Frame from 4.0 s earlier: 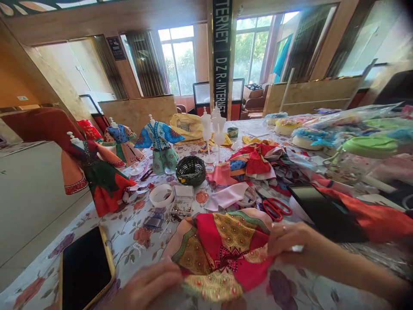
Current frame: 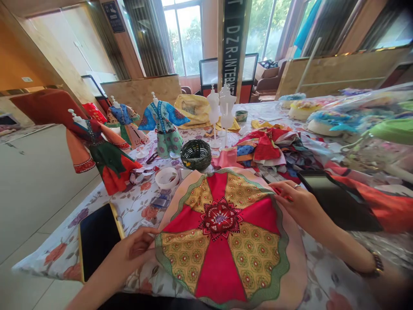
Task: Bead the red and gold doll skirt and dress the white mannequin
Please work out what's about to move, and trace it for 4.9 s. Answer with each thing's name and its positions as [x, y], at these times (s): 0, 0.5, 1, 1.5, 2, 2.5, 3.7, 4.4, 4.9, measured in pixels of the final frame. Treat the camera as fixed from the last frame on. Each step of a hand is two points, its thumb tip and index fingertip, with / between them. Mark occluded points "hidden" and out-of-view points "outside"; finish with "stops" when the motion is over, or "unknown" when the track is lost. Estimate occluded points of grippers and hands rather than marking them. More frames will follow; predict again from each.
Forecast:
red and gold round doll skirt: [221, 220] [217, 220] [215, 219] [217, 224] [220, 229] [220, 230] [218, 218] [225, 205] [225, 205]
left hand: [158, 247]/[162, 234] [154, 233]/[155, 234] [155, 226]/[151, 230] [159, 238]/[165, 226] [181, 195]/[175, 186] [179, 185]/[178, 186] [216, 177]/[220, 178] [272, 156]/[269, 148] [269, 158]/[265, 149]
right hand: [275, 193]/[268, 189] [274, 196]/[267, 192] [275, 200]/[268, 198] [281, 207]/[269, 204] [287, 214]/[270, 211] [284, 220]/[267, 216] [307, 137]/[299, 141] [302, 136]/[295, 138] [303, 151]/[292, 145]

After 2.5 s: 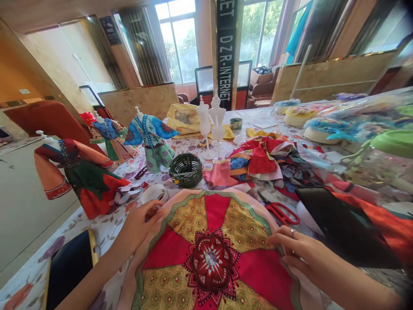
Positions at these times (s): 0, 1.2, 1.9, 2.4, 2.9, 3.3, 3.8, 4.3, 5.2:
red and gold round doll skirt: [212, 260] [208, 250] [216, 233] stops
red doll top with gold-trimmed sleeves: [261, 157] [261, 157] [261, 157] [261, 157] [259, 147] [261, 134] [260, 145] [261, 152] [265, 152]
black smartphone: [343, 227] [343, 227] [343, 227] [343, 227] [343, 227] [343, 227] [343, 227] [343, 227] [336, 218]
left hand: [165, 210]/[165, 209] [205, 202]/[209, 203] [267, 172]/[265, 162] [265, 172]/[261, 162] [260, 150]/[256, 146] [248, 117]/[242, 106] [236, 128]/[239, 116] [267, 183]/[271, 182] [281, 174]/[279, 167]
right hand: [284, 252]/[265, 246] [304, 158]/[296, 160] [299, 153]/[292, 153] [301, 168]/[289, 160] [320, 169]/[309, 162] [317, 175]/[305, 164] [326, 186]/[309, 170] unknown

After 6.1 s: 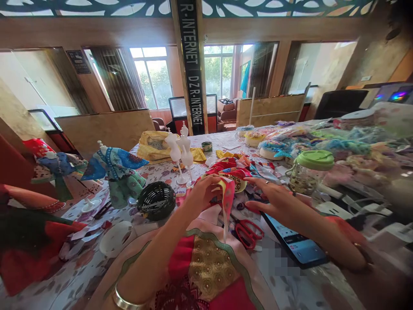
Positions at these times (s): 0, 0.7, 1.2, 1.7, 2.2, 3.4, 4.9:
red and gold round doll skirt: [187, 286] [187, 286] [187, 286] [187, 286] [187, 286] outside [184, 296]
pink fabric band with yellow edge: [227, 198] [215, 202] [228, 219] [222, 219] [204, 220] [250, 253] [245, 236]
left hand: [221, 179]/[221, 180] [203, 179]/[206, 180] [202, 216]/[198, 220] [198, 210]/[196, 214] [192, 209]/[191, 208] [150, 268]/[153, 264] [135, 248]/[139, 254]

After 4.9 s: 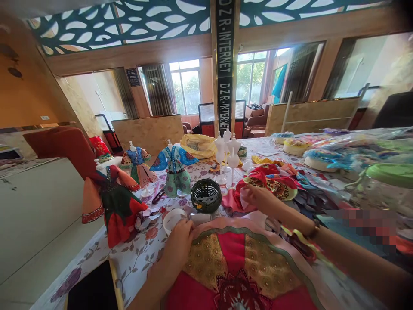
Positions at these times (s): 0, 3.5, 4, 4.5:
red and gold round doll skirt: [237, 284] outside outside outside
small white mannequin: [219, 151] [223, 220] stops
left hand: [193, 229]/[196, 235] outside outside [313, 293]/[321, 308]
right hand: [242, 197]/[240, 191] [215, 261]/[219, 235] unknown

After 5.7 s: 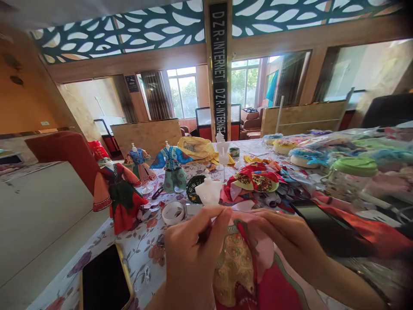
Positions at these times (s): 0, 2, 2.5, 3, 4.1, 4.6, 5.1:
red and gold round doll skirt: [248, 267] [199, 183] [201, 197] [207, 205] [216, 195] stops
small white mannequin: [210, 195] [210, 195] [210, 195] [210, 195] [210, 195] [217, 172] [215, 172]
left hand: [227, 212]/[231, 222] [170, 138]/[178, 129] [159, 167]/[166, 166] unknown
right hand: [256, 220]/[247, 229] [185, 98]/[197, 112] [177, 143]/[177, 143] [200, 155]/[197, 169] [218, 168]/[215, 172] [216, 167]/[215, 170] [215, 170]/[218, 174]

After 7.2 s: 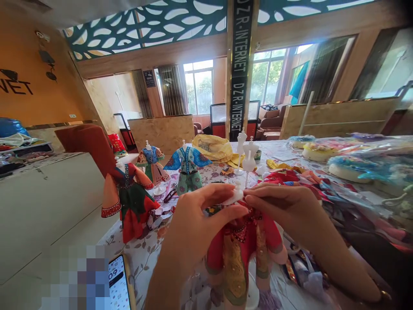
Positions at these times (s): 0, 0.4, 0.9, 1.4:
red and gold round doll skirt: [244, 241] [243, 238] [240, 228] [239, 226]
left hand: [244, 207]/[237, 189] [240, 194]/[246, 190] [230, 183]/[232, 183] [231, 185]/[234, 187]
right hand: [245, 200]/[241, 200] [248, 199]/[244, 202] [259, 191]/[252, 202] [257, 192]/[252, 201]

